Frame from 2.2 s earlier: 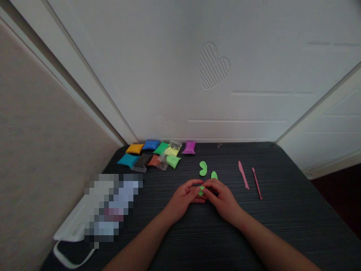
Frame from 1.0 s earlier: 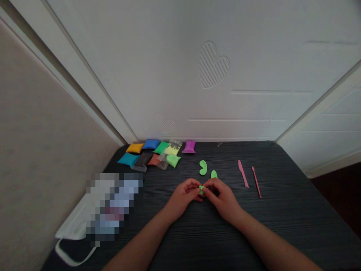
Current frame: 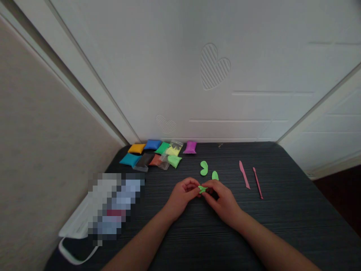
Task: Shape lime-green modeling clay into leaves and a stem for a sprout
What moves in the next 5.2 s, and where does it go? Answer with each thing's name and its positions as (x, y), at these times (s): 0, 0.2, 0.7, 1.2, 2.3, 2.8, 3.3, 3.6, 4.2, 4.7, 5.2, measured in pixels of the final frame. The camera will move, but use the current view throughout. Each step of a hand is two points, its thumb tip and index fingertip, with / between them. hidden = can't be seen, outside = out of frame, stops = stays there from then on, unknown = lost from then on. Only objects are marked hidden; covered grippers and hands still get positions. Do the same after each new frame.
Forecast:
left hand: (202, 189)/(200, 187) (201, 190)/(201, 186) (202, 190)/(199, 185) (202, 188)/(203, 183) (203, 189)/(202, 188) (201, 186)/(205, 183) (202, 190)/(208, 187) (206, 194)/(208, 190) (202, 188)/(206, 194) (203, 191)/(204, 191) (202, 191)/(204, 186)
right hand: (205, 194)/(201, 188) (206, 192)/(203, 187) (206, 193)/(203, 186) (208, 191)/(200, 184) (208, 189)/(208, 192) (208, 190)/(205, 189) (208, 191)/(203, 185) (208, 190)/(207, 191) (205, 193)/(201, 181) (210, 186)/(207, 184) (204, 193)/(206, 189)

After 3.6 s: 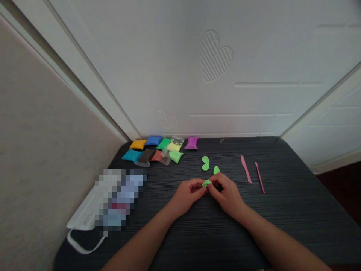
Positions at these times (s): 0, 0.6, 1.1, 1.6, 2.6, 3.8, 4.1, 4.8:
left hand: (207, 189)/(210, 185) (203, 183)/(208, 188) (205, 185)/(206, 185) (204, 185)/(205, 181) (203, 184)/(205, 182) (205, 188)/(205, 178) (203, 183)/(202, 174) (202, 181)/(205, 180)
right hand: (210, 185)/(208, 186) (206, 188)/(202, 176) (211, 181)/(208, 178) (206, 187)/(207, 183) (205, 187)/(205, 188) (206, 187)/(204, 185) (208, 184)/(209, 183) (210, 181)/(205, 180)

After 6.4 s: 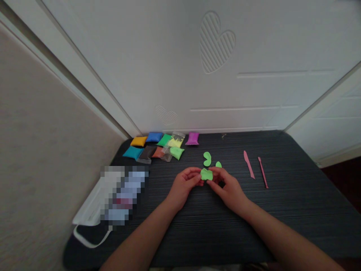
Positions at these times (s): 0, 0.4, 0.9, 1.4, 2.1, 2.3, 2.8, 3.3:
small lump of lime-green modeling clay: (206, 175) (206, 174) (205, 178) (207, 177) (207, 177) (203, 176) (205, 179) (202, 182)
left hand: (201, 176)/(201, 171) (204, 180)/(203, 171) (206, 183)/(207, 175) (205, 179)/(210, 173) (208, 183)/(211, 176) (205, 178)/(208, 176) (205, 179)/(210, 175) (198, 168)/(209, 174)
right hand: (210, 183)/(208, 170) (210, 183)/(208, 172) (211, 179)/(210, 179) (211, 181)/(209, 181) (210, 180)/(212, 180) (212, 178)/(211, 182) (208, 184)/(204, 175) (205, 187)/(204, 182)

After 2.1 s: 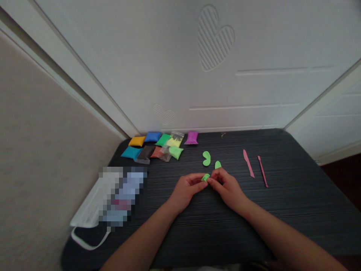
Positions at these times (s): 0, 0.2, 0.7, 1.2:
left hand: (207, 183)/(211, 176) (204, 178)/(208, 176) (204, 179)/(210, 175) (197, 168)/(209, 174)
right hand: (209, 180)/(212, 180) (212, 177)/(211, 181) (208, 184)/(203, 174) (205, 186)/(203, 182)

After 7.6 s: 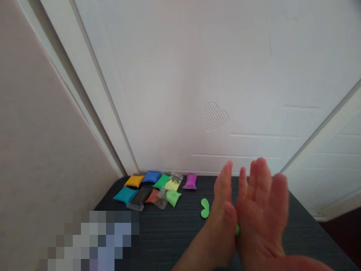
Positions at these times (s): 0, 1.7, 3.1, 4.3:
small lump of lime-green modeling clay: (237, 229) (230, 208) hidden hidden
right hand: outside/(278, 184) (239, 196)/(228, 163) outside/(189, 260) outside/(183, 243)

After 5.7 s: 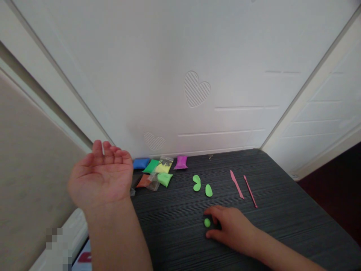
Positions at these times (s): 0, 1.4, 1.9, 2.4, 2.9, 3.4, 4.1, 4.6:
small lump of lime-green modeling clay: (207, 222) (208, 207) (206, 206) (194, 201) (199, 205) (199, 208) (199, 211) (199, 214)
right hand: (211, 239)/(206, 218) (208, 214)/(207, 208) (207, 212)/(205, 203) (199, 210)/(194, 193) (202, 212)/(198, 202) (201, 215)/(195, 204) (200, 218)/(195, 208) (201, 220)/(194, 209)

